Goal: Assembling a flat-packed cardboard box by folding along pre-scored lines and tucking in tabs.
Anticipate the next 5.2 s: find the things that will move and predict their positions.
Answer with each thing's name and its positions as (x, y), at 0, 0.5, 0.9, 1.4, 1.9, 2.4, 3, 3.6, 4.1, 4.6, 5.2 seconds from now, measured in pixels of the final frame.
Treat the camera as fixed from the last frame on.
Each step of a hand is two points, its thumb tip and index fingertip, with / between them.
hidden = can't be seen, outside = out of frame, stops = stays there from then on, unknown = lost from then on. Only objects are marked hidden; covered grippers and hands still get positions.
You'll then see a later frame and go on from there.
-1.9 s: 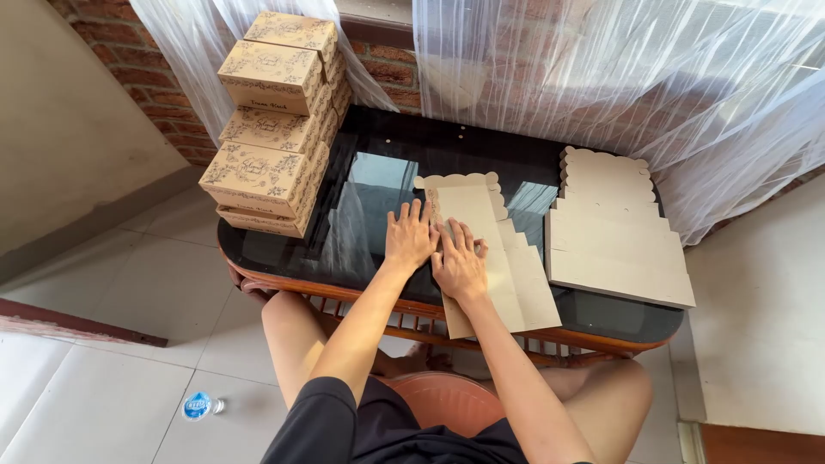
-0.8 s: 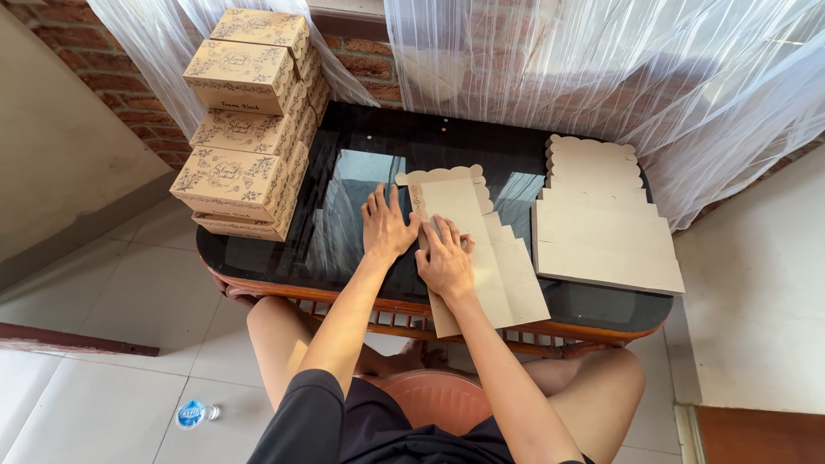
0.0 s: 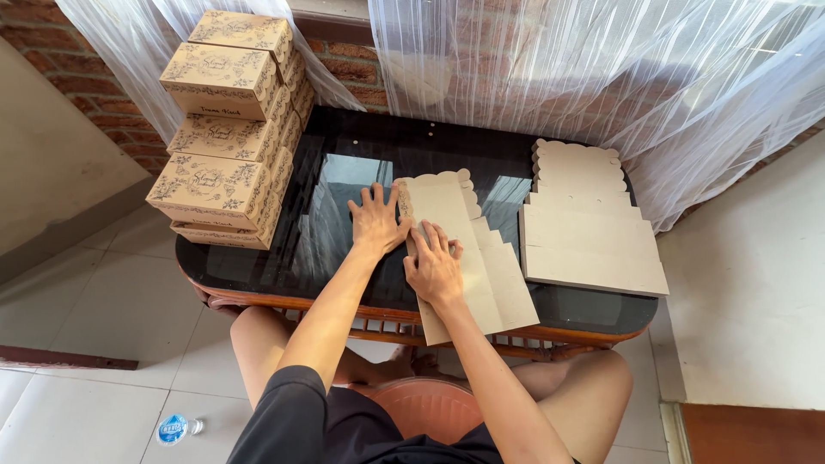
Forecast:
scalloped brown cardboard box blank: (463, 258) (463, 259) (462, 258) (463, 250) (457, 231) (457, 230) (459, 230) (455, 231) (451, 230) (443, 230) (438, 234)
left hand: (400, 220)/(394, 186) (400, 207)/(395, 178) (402, 206)/(395, 178) (403, 205)/(399, 184) (416, 240)/(413, 215) (417, 250)/(414, 225) (465, 275)/(472, 250) (437, 257)/(424, 230) (451, 236)/(463, 210) (458, 262)/(453, 234) (457, 310)/(457, 276)
right hand: (414, 257)/(411, 229) (413, 258)/(412, 230) (430, 274)/(422, 249) (438, 267)/(432, 241) (433, 243)/(431, 222) (462, 254)/(457, 232) (503, 257)/(492, 227) (505, 255)/(494, 231) (502, 254)/(492, 234) (501, 255)/(489, 234) (508, 245)/(498, 229)

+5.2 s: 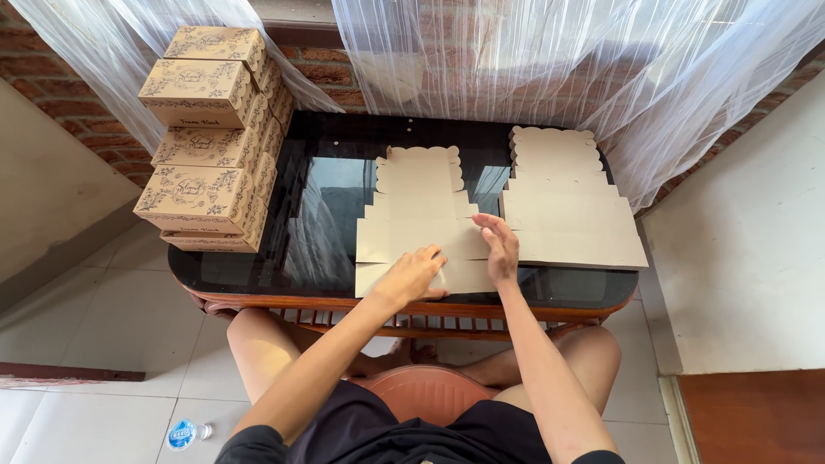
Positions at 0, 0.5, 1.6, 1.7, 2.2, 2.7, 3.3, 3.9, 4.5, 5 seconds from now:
scalloped brown cardboard box blank: (419, 223) (413, 213) (413, 213) (414, 212) (415, 211) (416, 211) (411, 212) (407, 211) (415, 208) (417, 207)
left hand: (444, 295)/(442, 263) (441, 268)/(431, 256) (469, 245)/(457, 243) (467, 242)/(457, 243) (452, 238)/(447, 241) (455, 243)/(451, 245) (454, 239)/(447, 243) (454, 240)/(444, 243) (454, 247)/(440, 255) (451, 246)/(441, 255)
right hand: (486, 228)/(476, 214) (493, 226)/(477, 216) (480, 248)/(473, 221) (481, 246)/(473, 223) (477, 247)/(476, 231) (476, 242)/(484, 232) (468, 236)/(457, 234) (455, 233)/(451, 238) (462, 241)/(457, 249) (469, 241)/(462, 246)

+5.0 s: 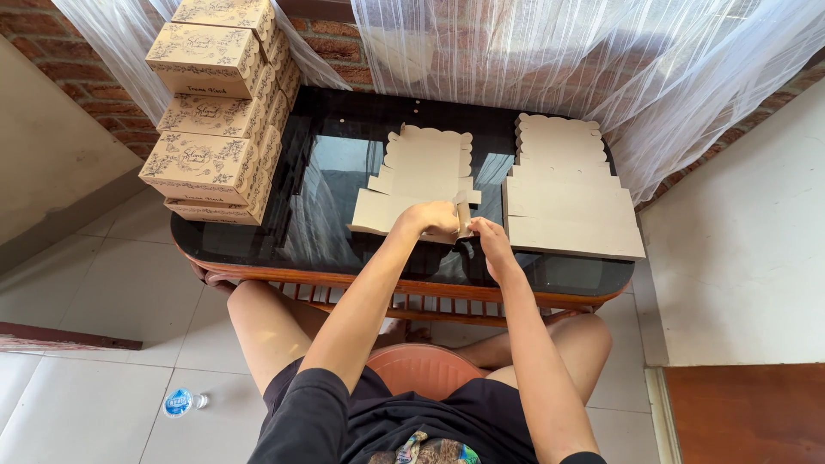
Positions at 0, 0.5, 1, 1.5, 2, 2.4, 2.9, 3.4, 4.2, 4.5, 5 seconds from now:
left hand: (453, 229)/(442, 237) (450, 235)/(443, 240) (448, 235)/(443, 238) (451, 232)/(442, 242) (456, 230)/(445, 237) (459, 233)/(448, 236) (465, 229)/(441, 219) (463, 230)/(451, 236) (462, 218)/(454, 220) stops

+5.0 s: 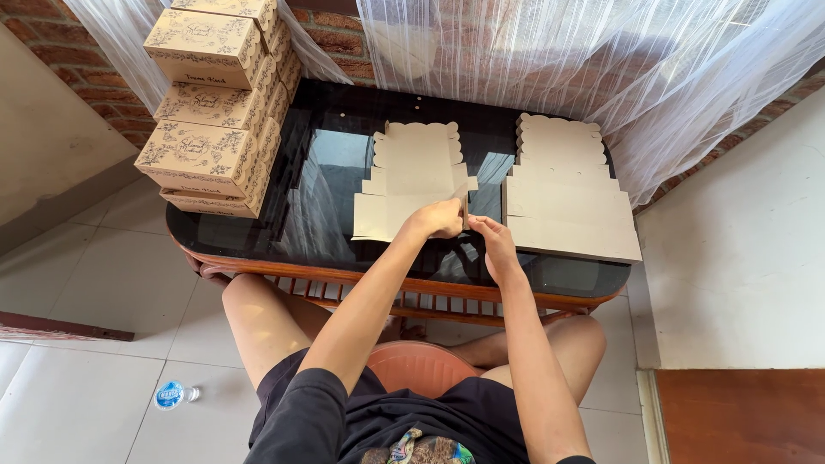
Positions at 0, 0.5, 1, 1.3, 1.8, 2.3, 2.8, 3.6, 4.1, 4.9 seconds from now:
left hand: (461, 223)/(454, 222) (461, 221)/(451, 214) (455, 213)/(447, 223) (376, 197)/(378, 209) (359, 219)/(360, 208) (355, 219)/(362, 214) (353, 220)/(359, 214) (358, 221)/(354, 199) (389, 216)/(389, 221) (383, 219)/(379, 235)
right hand: (473, 222)/(469, 225) (467, 220)/(468, 224) (465, 214)/(464, 229) (464, 213)/(464, 227) (464, 214)/(472, 212) (372, 241)/(389, 230) (389, 230)/(401, 237) (382, 229)/(395, 238) (390, 218)/(395, 225) (388, 227)/(394, 232)

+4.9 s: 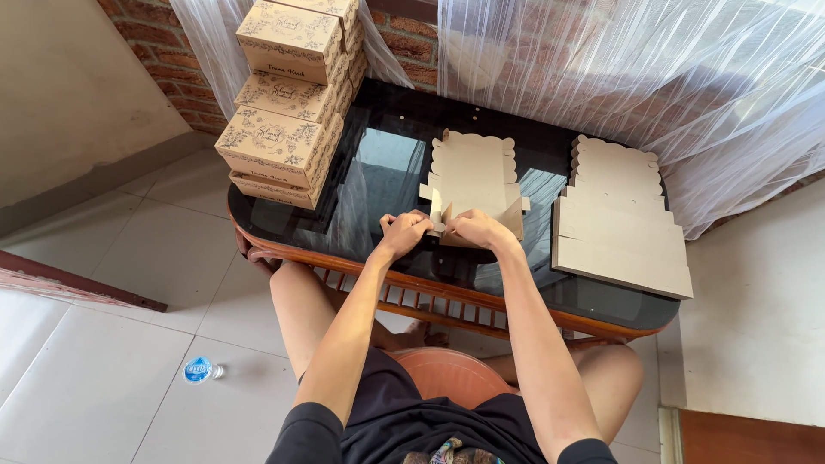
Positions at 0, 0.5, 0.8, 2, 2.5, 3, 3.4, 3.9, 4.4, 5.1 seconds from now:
left hand: (435, 222)/(429, 237) (436, 223)/(429, 237) (441, 223)/(437, 234) (446, 217)/(435, 234) (447, 216)/(431, 229) (445, 219)/(434, 230) (448, 217)/(439, 226) (443, 218)/(406, 191) (429, 220)/(404, 189) (438, 229)/(439, 222)
right hand: (445, 231)/(447, 237) (457, 231)/(452, 237) (457, 232)/(452, 238) (449, 230)/(449, 235) (453, 224)/(451, 233) (449, 226)/(446, 232) (447, 227)/(449, 235) (449, 201)/(447, 189) (523, 209)/(502, 201) (458, 227)/(462, 216)

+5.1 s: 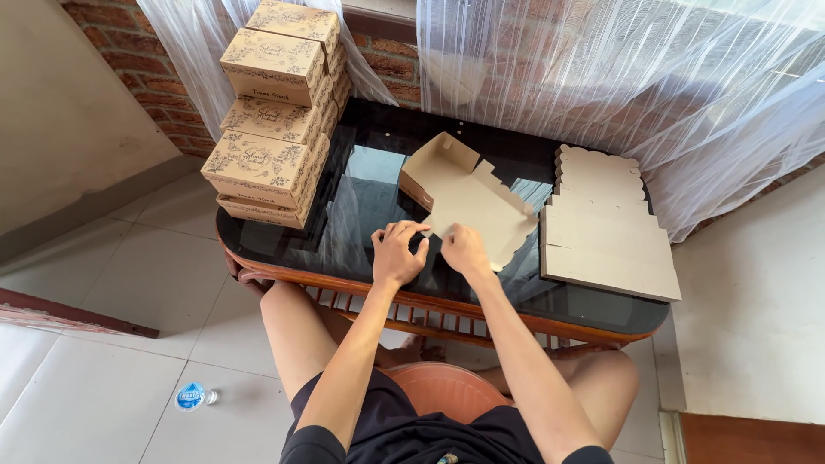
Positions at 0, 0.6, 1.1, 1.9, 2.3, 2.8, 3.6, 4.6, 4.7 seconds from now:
scalloped brown cardboard box blank: (464, 202) (460, 209) (469, 218) stops
left hand: (428, 242)/(429, 235) (425, 248)/(423, 222) (407, 246)/(410, 205) (425, 236)/(415, 214) (434, 242)/(441, 229) (439, 249)/(439, 215) (439, 275)/(438, 253) (436, 254)/(443, 232) (437, 254)/(442, 232)
right hand: (449, 239)/(453, 227) (512, 223)/(506, 209) (515, 251)/(503, 236) (510, 254)/(515, 226) (503, 257)/(489, 233) (498, 259)/(488, 230) (498, 258)/(489, 232) (503, 258)/(490, 233) (504, 266)/(491, 240)

